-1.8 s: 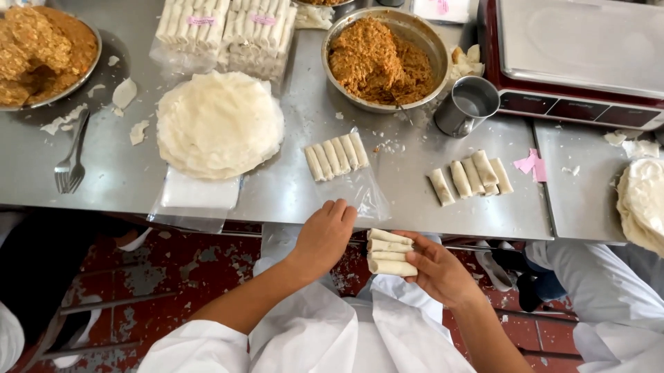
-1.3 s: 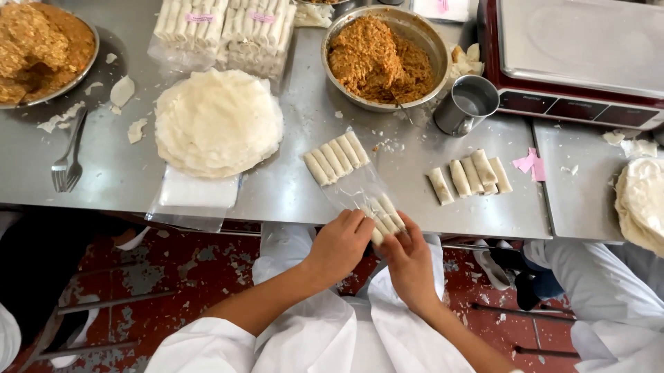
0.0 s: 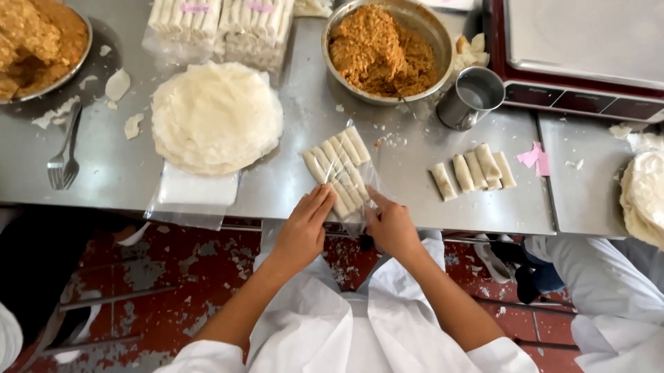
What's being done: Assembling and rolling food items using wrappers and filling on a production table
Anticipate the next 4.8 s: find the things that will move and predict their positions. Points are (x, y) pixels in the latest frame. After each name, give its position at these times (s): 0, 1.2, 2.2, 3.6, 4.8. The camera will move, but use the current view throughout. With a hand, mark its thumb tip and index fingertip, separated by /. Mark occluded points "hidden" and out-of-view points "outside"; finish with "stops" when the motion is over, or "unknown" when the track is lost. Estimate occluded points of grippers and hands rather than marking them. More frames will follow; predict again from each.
single spring roll: (504, 169) (520, 158) (404, 210) (406, 220) hidden
single spring roll: (488, 162) (488, 162) (504, 162) (412, 210) hidden
left hand: (319, 217)/(336, 192) (366, 219)/(372, 190) (398, 212)/(403, 201) (404, 221)/(402, 188) (385, 208)/(387, 205)
right hand: (367, 210)/(366, 189) (512, 167)/(523, 169) (506, 163)/(510, 167) (401, 234)/(423, 207) (389, 203)/(398, 172)

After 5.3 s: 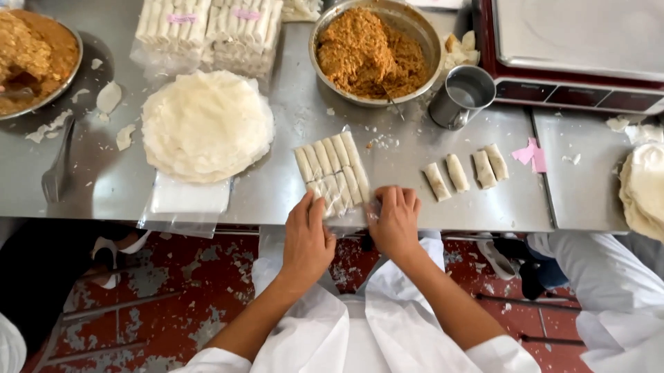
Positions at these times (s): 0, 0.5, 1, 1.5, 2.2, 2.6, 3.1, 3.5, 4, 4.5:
clear plastic bag of spring rolls: (334, 175) (336, 175) (566, 200) (546, 28) (545, 24) (585, 41) (337, 187) (336, 189) (337, 190) (330, 188)
printed pink label: hidden hidden hidden hidden hidden hidden hidden (527, 154) (529, 178) (482, 203)
plain pink paper slip: hidden hidden hidden hidden hidden hidden (528, 153) (521, 155) (514, 155) (512, 148)
left hand: (321, 230)/(322, 198) (322, 230)/(322, 203) (296, 196)/(294, 176) (299, 196)/(306, 184) (299, 198)/(309, 190) (297, 197)/(308, 192) (283, 199)/(293, 187) (287, 198)/(298, 187) (321, 202)/(330, 190) (403, 232)/(395, 229)
right hand: (371, 211)/(378, 199) (361, 210)/(380, 187) (590, 95)/(579, 97) (582, 76)/(589, 60) (551, 67)/(585, 33) outside/(632, 7) (398, 198)/(394, 192) (520, 162)/(531, 168) (514, 178)/(509, 183) (397, 230)/(405, 210)

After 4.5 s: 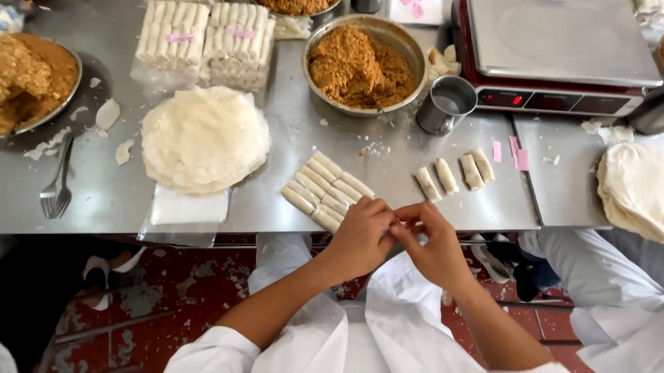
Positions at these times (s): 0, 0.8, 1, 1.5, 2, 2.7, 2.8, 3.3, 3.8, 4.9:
clear plastic bag of spring rolls: (328, 194) (331, 195) (331, 196) (328, 198) (337, 188) (233, 21) (229, 26) (234, 23) (234, 33) (234, 33)
group of four spring rolls: (454, 175) (454, 175) (454, 175) (454, 175) (454, 175) (454, 175) (454, 175) (454, 175) (454, 175) (478, 158)
printed pink label: (472, 203) (407, 242) (389, 238) (349, 201) (298, 122) (234, 24) (228, 25) (234, 26) (234, 36) (234, 36)
left hand: (399, 233)/(392, 231) (380, 238)/(369, 233) (371, 234)/(364, 234) (384, 261)/(366, 207) (315, 191)/(333, 185) (202, 55)/(219, 48) (202, 57)/(215, 53) (229, 59)/(234, 41) (253, 92)/(251, 46) (323, 208)/(334, 200)
right hand: (393, 231)/(400, 212) (407, 249)/(407, 247) (390, 245)/(394, 249) (368, 231)/(364, 244) (412, 216)/(401, 209) (390, 200)/(381, 199) (390, 201)/(381, 199) (391, 199)/(382, 198) (404, 200)/(399, 195) (457, 164)/(470, 150)

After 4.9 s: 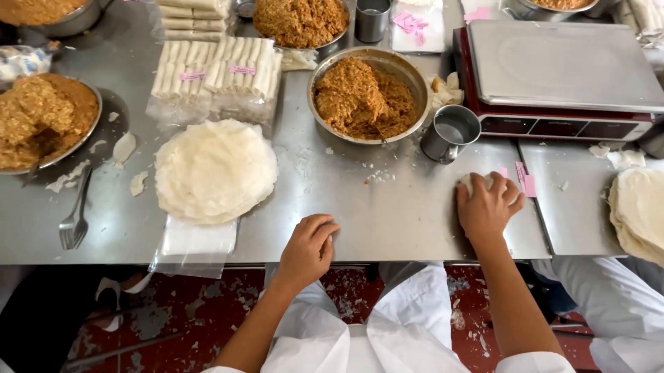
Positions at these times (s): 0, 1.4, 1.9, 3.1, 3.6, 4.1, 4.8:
thin spring roll wrapper: (216, 169) (206, 172) (197, 138) (331, 228) stops
metal filling fork: (387, 145) (387, 145) (387, 145) (387, 145) (387, 145) (387, 123) (366, 223)
left hand: (328, 237)/(339, 229) (230, 167)/(230, 177) (197, 108)/(206, 112) (336, 253)/(331, 232) (341, 273)/(320, 225) (326, 273)/(326, 225) (331, 265)/(323, 266)
right hand: (462, 189)/(475, 176) (377, 185)/(367, 179) (333, 210)/(323, 199) (367, 206)/(366, 188) (348, 185)/(352, 170) (395, 120)/(388, 119) (396, 201)/(386, 207)

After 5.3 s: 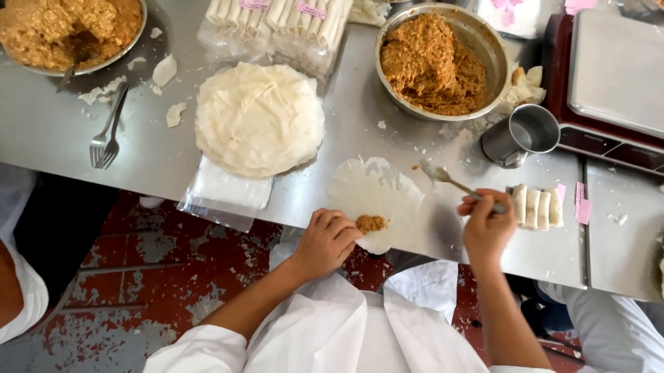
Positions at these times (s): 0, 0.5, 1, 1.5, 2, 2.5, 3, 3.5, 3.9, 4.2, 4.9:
thin spring roll wrapper: (376, 203) (378, 198) (374, 197) (382, 187) (380, 193) (382, 191) (378, 184) (380, 183) (381, 179) (381, 178) (381, 184)
metal filling fork: (460, 185) (452, 191) (435, 122) stops
left hand: (360, 237)/(359, 235) (364, 223)/(361, 222) (361, 224)/(358, 224) (372, 185)/(370, 178) (364, 214)/(363, 212) (354, 214)/(356, 202) (356, 199)/(365, 197) (369, 209)/(377, 194) (373, 186)/(372, 186) (368, 191)/(368, 191) (368, 188)/(368, 185)
right hand: (492, 196)/(481, 193) (477, 187)/(460, 189) (407, 189)/(395, 183) (399, 196)/(392, 186) (387, 228)/(390, 223) (397, 231)/(398, 212) (392, 204)/(395, 195) (381, 213)/(384, 202) (393, 190)/(395, 190) (385, 194)/(386, 189) (384, 191)/(395, 188)

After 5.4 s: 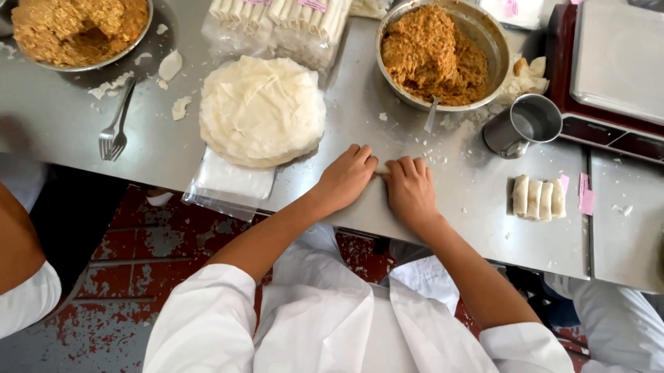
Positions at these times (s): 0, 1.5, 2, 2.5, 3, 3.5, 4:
thin spring roll wrapper: (381, 170) (547, 184) (537, 198) (539, 199) stops
thin ragged spring roll wrapper: hidden (268, 109) (259, 114) (213, 78) (405, 228) (388, 231) (417, 191)
left hand: (374, 173)/(368, 172) (368, 204)/(374, 198) (279, 123)/(275, 132) (193, 72)/(202, 71) (395, 174)/(393, 190) (417, 189)/(412, 197) (366, 142)/(383, 142)
right hand: (385, 180)/(389, 171) (527, 188)/(549, 194) (528, 190)/(542, 188) (506, 196)/(508, 187) (387, 211)/(388, 188) (395, 217)/(398, 202) (451, 233)/(439, 208)

